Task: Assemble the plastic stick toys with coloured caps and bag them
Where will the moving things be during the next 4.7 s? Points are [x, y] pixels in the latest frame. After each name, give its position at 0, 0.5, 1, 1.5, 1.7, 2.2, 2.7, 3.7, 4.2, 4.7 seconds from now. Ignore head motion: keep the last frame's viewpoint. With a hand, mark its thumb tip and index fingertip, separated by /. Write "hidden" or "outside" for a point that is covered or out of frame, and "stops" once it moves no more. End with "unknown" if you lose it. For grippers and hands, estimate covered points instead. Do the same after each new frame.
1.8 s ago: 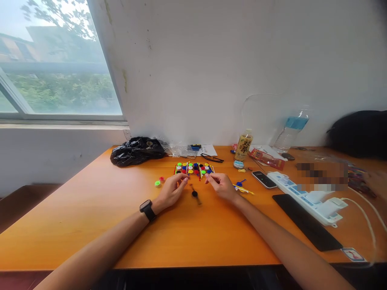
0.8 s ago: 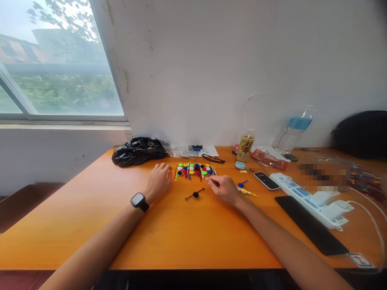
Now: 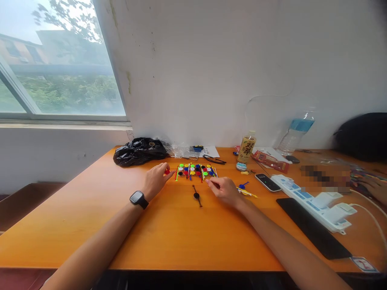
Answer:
black stick toy with black cap: [197, 196] [197, 196] [197, 196] [197, 196] [197, 196] [197, 196] [200, 197] [236, 192] stops
red cap: [167, 172] [167, 173] [167, 174] [167, 176] [166, 175] [163, 175] [165, 171] [197, 196] [195, 196] [194, 192]
red plastic stick: [177, 172] [176, 171] [176, 172] [174, 172] [170, 171] [159, 160] [167, 169] [196, 186] [196, 189] [197, 189]
left hand: [174, 171]/[169, 172] [175, 176]/[180, 174] [176, 177]/[176, 177] [170, 176]/[172, 171] [167, 173]/[169, 167] [159, 166]/[161, 165] [168, 170]/[167, 172] [195, 188]/[194, 192] [197, 195]/[195, 193] [196, 192]/[196, 192]
right hand: [207, 181]/[215, 190] [207, 181]/[216, 191] [206, 183]/[215, 192] [206, 183]/[214, 193] [206, 183]/[215, 192] [206, 184]/[213, 193] [200, 198]/[199, 204] [198, 190]/[197, 190] [198, 187]/[199, 188] [197, 188]/[199, 188]

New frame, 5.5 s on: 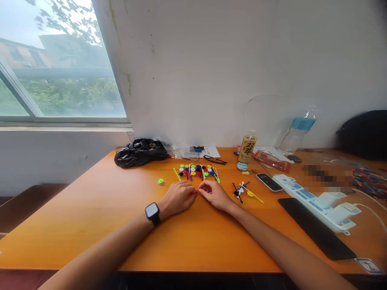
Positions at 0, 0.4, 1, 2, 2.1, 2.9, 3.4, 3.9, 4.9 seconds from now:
green cap: [161, 181] [161, 181] hidden [175, 177] [175, 177] [177, 185] [177, 185] [178, 185] [199, 192]
left hand: [196, 194]/[195, 198] [188, 182]/[192, 180] [179, 175]/[181, 171] [182, 176]/[180, 174] [182, 176]/[180, 174] [183, 183]/[181, 189] [184, 184]/[182, 189] [186, 186]/[184, 188] [195, 194]/[197, 189]

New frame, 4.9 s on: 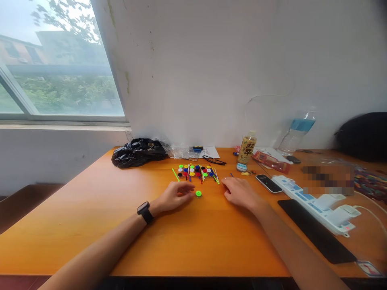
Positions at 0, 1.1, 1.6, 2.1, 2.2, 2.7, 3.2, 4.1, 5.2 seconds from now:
green plastic stick: [175, 175] [181, 186] [190, 189] [196, 189] [197, 190] [196, 188] [197, 191] [194, 194] [197, 195]
left hand: [194, 195]/[195, 190] [178, 185]/[177, 189] [185, 188]/[185, 191] [193, 190]/[195, 192] [195, 191]/[197, 193] [195, 188]/[197, 188] [197, 193]/[198, 191] [197, 194]/[196, 195] unknown
right hand: [230, 191]/[227, 191] [201, 204]/[193, 193] [201, 194]/[198, 193] [200, 190]/[198, 192] [199, 189]/[198, 193] [202, 184]/[205, 191] [201, 187]/[200, 190] [200, 190]/[199, 193] unknown

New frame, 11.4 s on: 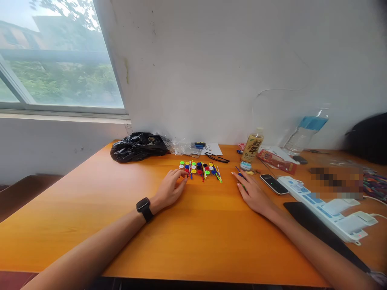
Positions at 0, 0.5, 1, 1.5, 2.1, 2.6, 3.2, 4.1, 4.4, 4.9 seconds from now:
small clear plastic bag: [180, 147] [180, 147] [182, 148] [180, 146] [198, 214] [196, 217] [191, 218] [186, 205] [187, 202] [182, 193]
left hand: [186, 178]/[189, 177] [182, 171]/[182, 167] [182, 143]/[177, 135] [181, 139]/[181, 128] [190, 203]/[195, 187] [188, 228]/[193, 196] [198, 240]/[199, 198] [196, 221]/[200, 189] [192, 218]/[201, 184] [189, 205]/[197, 176]
right hand: [239, 183]/[234, 173] [236, 181]/[235, 168] [240, 171]/[235, 168] [247, 169]/[244, 168] [193, 232]/[186, 208] [213, 236]/[204, 208] [218, 237]/[206, 215] [202, 223]/[190, 213] [193, 225]/[179, 215] [197, 206]/[194, 210]

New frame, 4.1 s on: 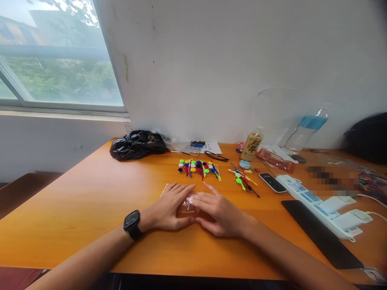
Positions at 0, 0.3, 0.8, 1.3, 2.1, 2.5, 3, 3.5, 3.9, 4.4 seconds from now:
white stick toy with white cap: [238, 174] [238, 174] [238, 174] [241, 167] [244, 158] [226, 160] [198, 184] [186, 191] [180, 191] [180, 191]
small clear plastic bag: [184, 203] [186, 200] [181, 191] [181, 188] [182, 190] [181, 187] [178, 185] [181, 187] stops
left hand: [195, 219]/[199, 187] [191, 216]/[200, 183] [188, 203]/[196, 174] [188, 199]/[191, 172] [190, 199]/[192, 172] [189, 197]/[191, 171] [188, 192]/[190, 168] [191, 191]/[193, 166] [188, 188]/[189, 164] [188, 191]/[191, 168]
right hand: [201, 221]/[189, 211] [192, 222]/[178, 213] [196, 204]/[193, 208] [227, 170]/[227, 169] [246, 150]/[244, 156] [224, 158]/[220, 156] [197, 186]/[196, 186] [191, 192]/[188, 185] [196, 195]/[196, 194] [233, 164]/[233, 170]

